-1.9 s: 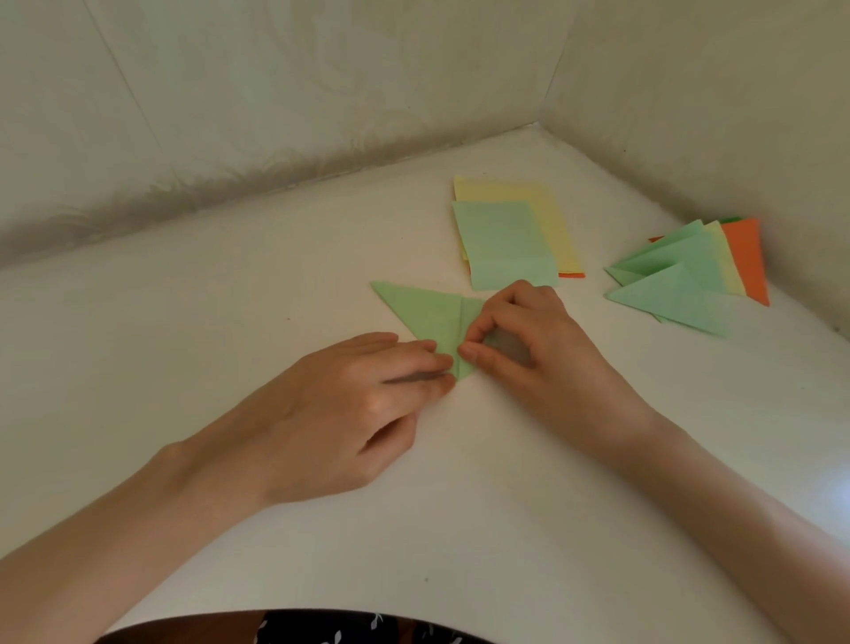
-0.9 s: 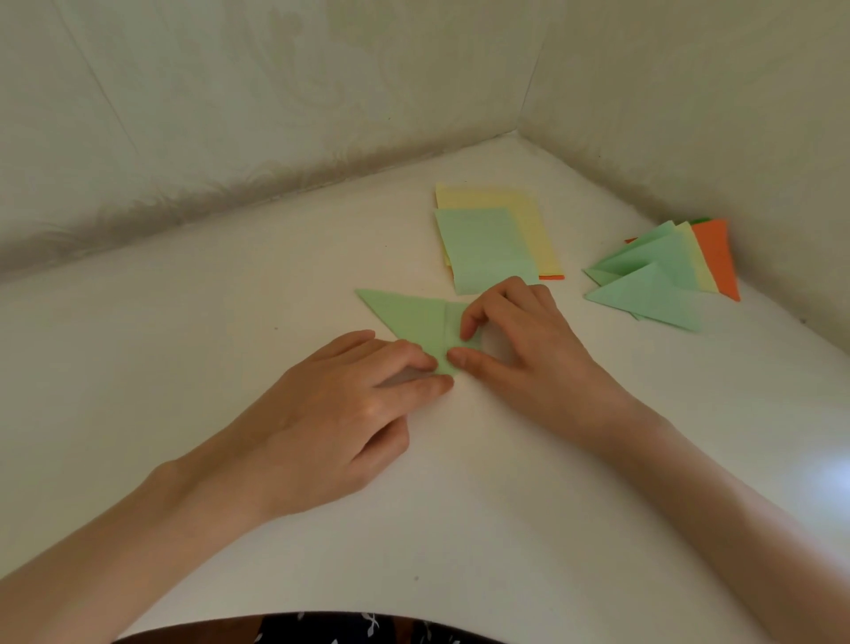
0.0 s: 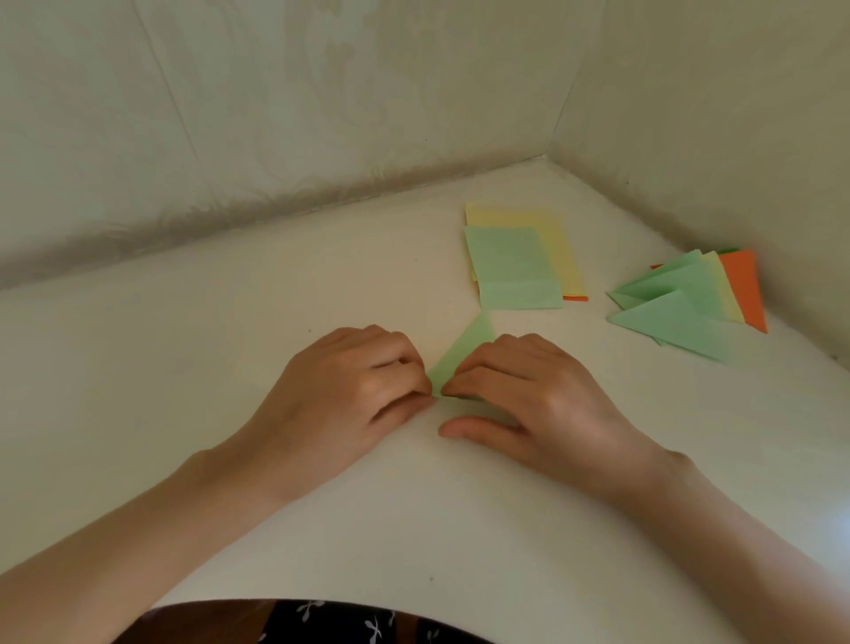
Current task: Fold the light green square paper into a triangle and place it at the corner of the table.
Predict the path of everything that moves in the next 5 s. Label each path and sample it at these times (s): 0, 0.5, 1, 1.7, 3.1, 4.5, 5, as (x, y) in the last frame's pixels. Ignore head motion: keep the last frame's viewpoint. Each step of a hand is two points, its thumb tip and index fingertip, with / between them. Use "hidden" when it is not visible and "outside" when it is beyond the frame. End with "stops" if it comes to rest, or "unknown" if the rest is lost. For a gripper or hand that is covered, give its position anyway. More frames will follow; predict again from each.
light green paper: (467, 348) (465, 356) (461, 358) (462, 357) (458, 317) (467, 327) (442, 288)
left hand: (431, 390)/(420, 395) (435, 381)/(411, 393) (424, 380)/(416, 373) (411, 434)/(431, 393) (409, 353)/(422, 306) (421, 362)/(435, 333) (401, 338)/(411, 308)
right hand: (443, 404)/(452, 387) (442, 360)/(487, 374) (449, 361)/(477, 354) (481, 411)/(468, 387) (443, 353)/(446, 360) (454, 336)/(468, 309) (463, 314)/(462, 330)

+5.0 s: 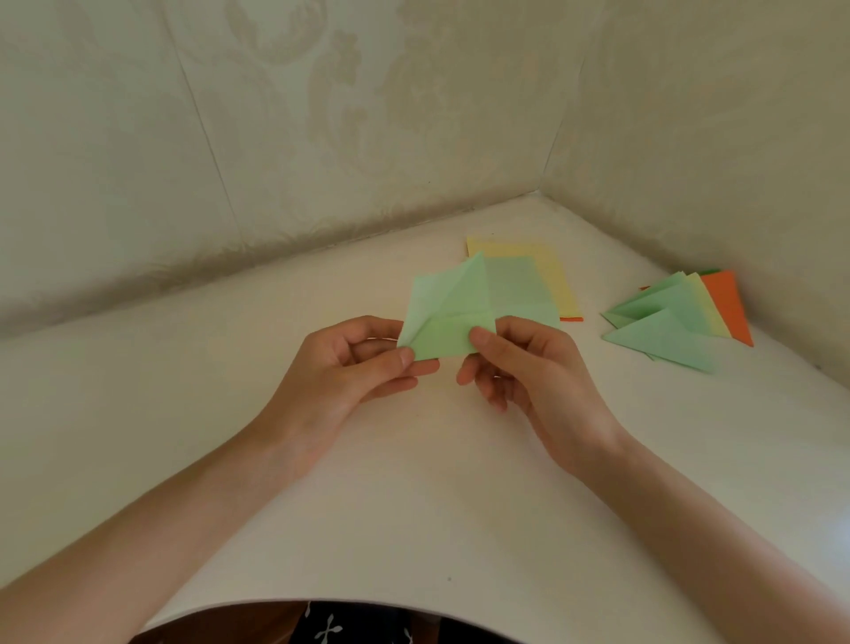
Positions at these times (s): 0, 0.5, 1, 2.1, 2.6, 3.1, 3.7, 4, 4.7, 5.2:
light green paper: (449, 312) (455, 328) (450, 338) (469, 376) (540, 302) (667, 344) (666, 336) stops
light green paper: (519, 289) (519, 289) (519, 289) (519, 289) (519, 289) (519, 289) (519, 289) (508, 287) (491, 355) (467, 360)
left hand: (414, 357)/(421, 331) (415, 348)/(417, 338) (425, 358)/(424, 366) (437, 365)/(428, 385) (494, 343)/(503, 332) (485, 353)/(485, 357) (460, 353)/(466, 354) (405, 349)/(414, 356) (444, 333)/(433, 276) (412, 330)/(428, 324)
right hand: (469, 334)/(468, 349) (464, 347)/(473, 370) (456, 354)/(461, 378) (494, 305)/(463, 343) (567, 299)/(575, 293) (667, 334)/(661, 320) (611, 319)/(594, 317) (474, 321)/(508, 282) (512, 282)/(496, 306) (464, 329)/(467, 315)

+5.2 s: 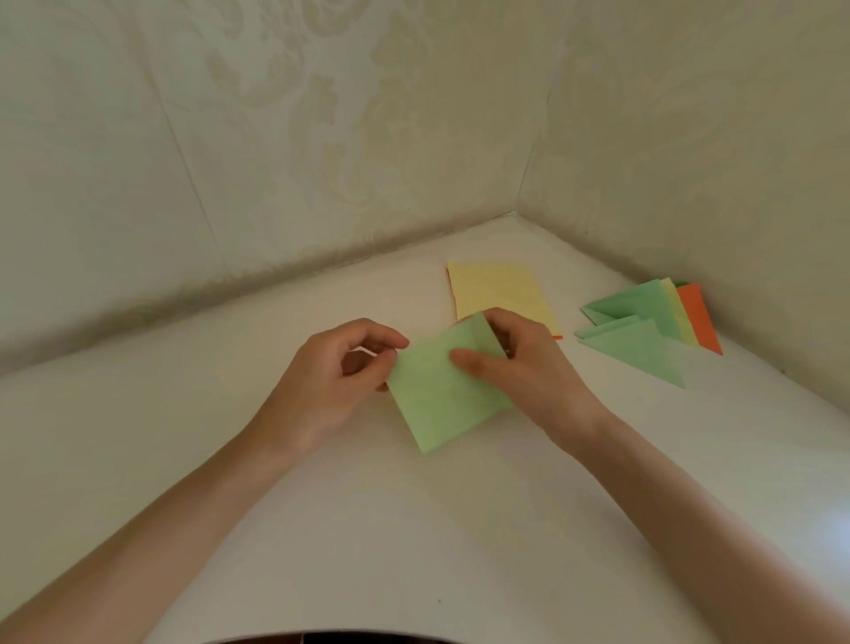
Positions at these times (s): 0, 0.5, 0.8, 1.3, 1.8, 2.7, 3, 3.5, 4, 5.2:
light green paper: (450, 381) (450, 376) (434, 366) (409, 381) (407, 381) (408, 366) (408, 365) (409, 366) (414, 365) (418, 373)
left hand: (396, 354)/(411, 348) (417, 376)/(435, 358) (392, 360)/(412, 342) (374, 364)/(393, 350) (390, 409)/(386, 394) (378, 375)/(349, 389) (377, 376)/(346, 393) (360, 377)/(345, 386) (356, 405)/(384, 390) (365, 429)/(372, 402)
right hand: (446, 351)/(449, 337) (471, 326)/(460, 338) (480, 315)/(489, 286) (426, 391)/(410, 381) (426, 402)/(416, 398) (426, 357)/(448, 384) (425, 357)/(450, 380) (426, 356)/(451, 383) (431, 356)/(452, 379) (483, 397)/(436, 366)

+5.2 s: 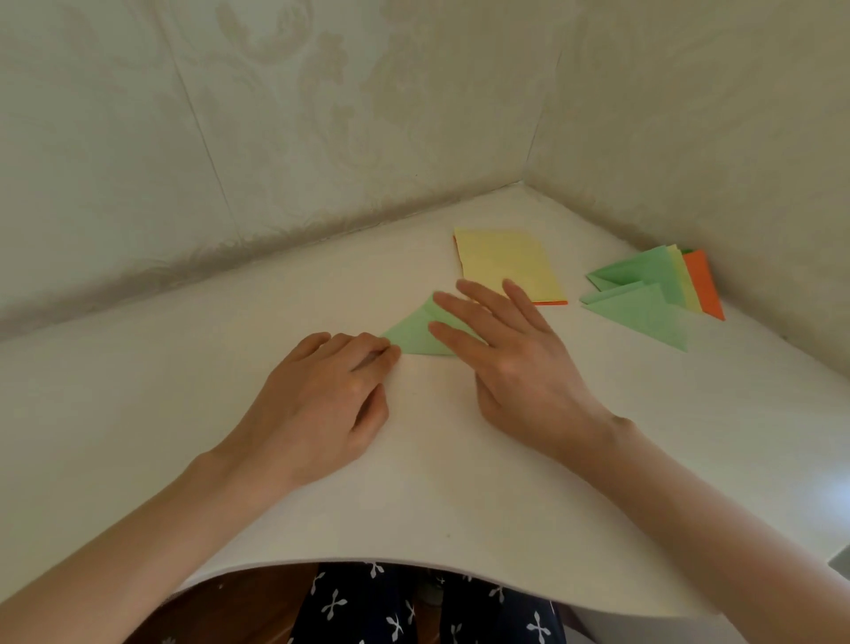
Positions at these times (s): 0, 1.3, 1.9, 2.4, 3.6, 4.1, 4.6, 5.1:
left hand: (376, 385)/(381, 362) (422, 359)/(399, 356) (402, 368)/(433, 378) (397, 376)/(437, 379) (415, 369)/(395, 371) (408, 354)/(398, 365) (402, 357)/(380, 371) (389, 361)/(411, 357)
right hand: (490, 354)/(443, 327) (484, 380)/(460, 348) (452, 361)/(461, 358) (442, 357)/(453, 354) (432, 358)/(435, 357) (431, 339)/(446, 345) (425, 337)/(464, 341) (427, 335)/(457, 329)

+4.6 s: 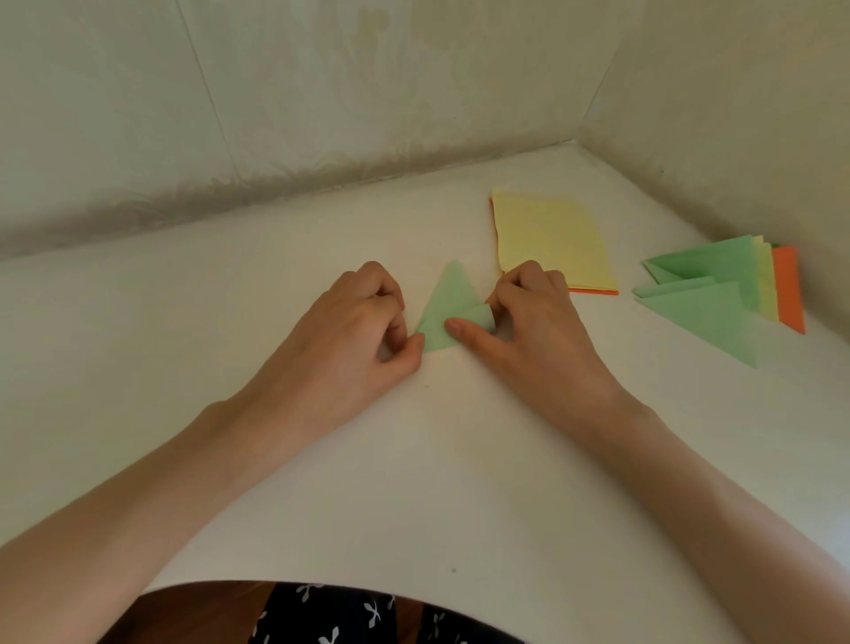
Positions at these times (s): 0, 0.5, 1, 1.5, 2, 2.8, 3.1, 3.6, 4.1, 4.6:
light green paper: (453, 309) (454, 307) (454, 310) (450, 315) (452, 323) (443, 312) (431, 296) (446, 265) (467, 257) (467, 267)
left hand: (419, 341)/(391, 354) (403, 345)/(429, 342) (403, 373)/(430, 356) (400, 358)/(424, 335) (386, 298)/(400, 299) (445, 344)/(435, 295) (403, 278)/(422, 291) (412, 282)/(404, 239) (427, 300)/(443, 290) (425, 306)/(441, 291)
right hand: (448, 318)/(492, 327) (450, 317)/(486, 312) (452, 330)/(439, 305) (458, 334)/(461, 317) (456, 337)/(469, 325) (468, 319)/(461, 333) (467, 323)/(459, 333) (445, 326)/(423, 313) (464, 308)/(462, 301) (461, 296)/(519, 255)

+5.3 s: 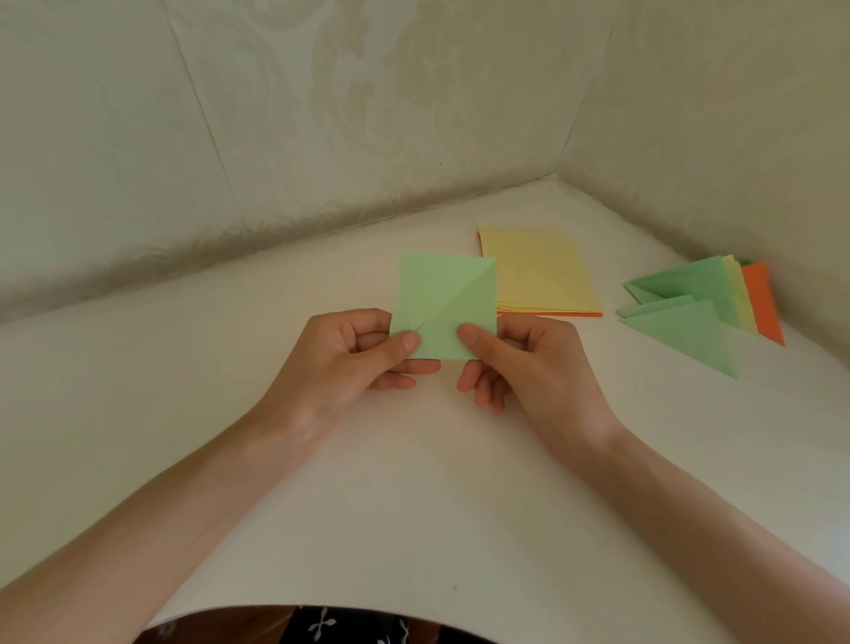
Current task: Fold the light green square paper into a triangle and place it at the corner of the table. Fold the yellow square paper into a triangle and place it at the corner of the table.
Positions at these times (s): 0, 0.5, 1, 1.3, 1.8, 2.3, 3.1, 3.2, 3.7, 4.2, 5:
light green paper: (445, 305) (467, 319) (482, 330) (489, 371) (476, 321) (468, 332) (662, 333) (684, 337) (685, 328) (686, 301) (687, 317)
left hand: (421, 339)/(433, 334) (415, 325)/(444, 337) (440, 358)/(436, 380) (448, 368)/(446, 393) (427, 332)/(431, 363) (447, 352)/(444, 362) (544, 370)/(536, 353) (538, 375)/(523, 354) (540, 375)/(524, 352) (541, 370)/(528, 345) (437, 349)/(444, 339)
right hand: (463, 328)/(467, 354) (470, 326)/(463, 348) (441, 358)/(456, 334) (457, 347)/(465, 342) (449, 344)/(442, 345) (437, 369)/(431, 369) (677, 338)/(695, 327) (702, 348)/(724, 329) (685, 393)/(657, 376) (683, 341)/(652, 331) (535, 301)/(510, 288)

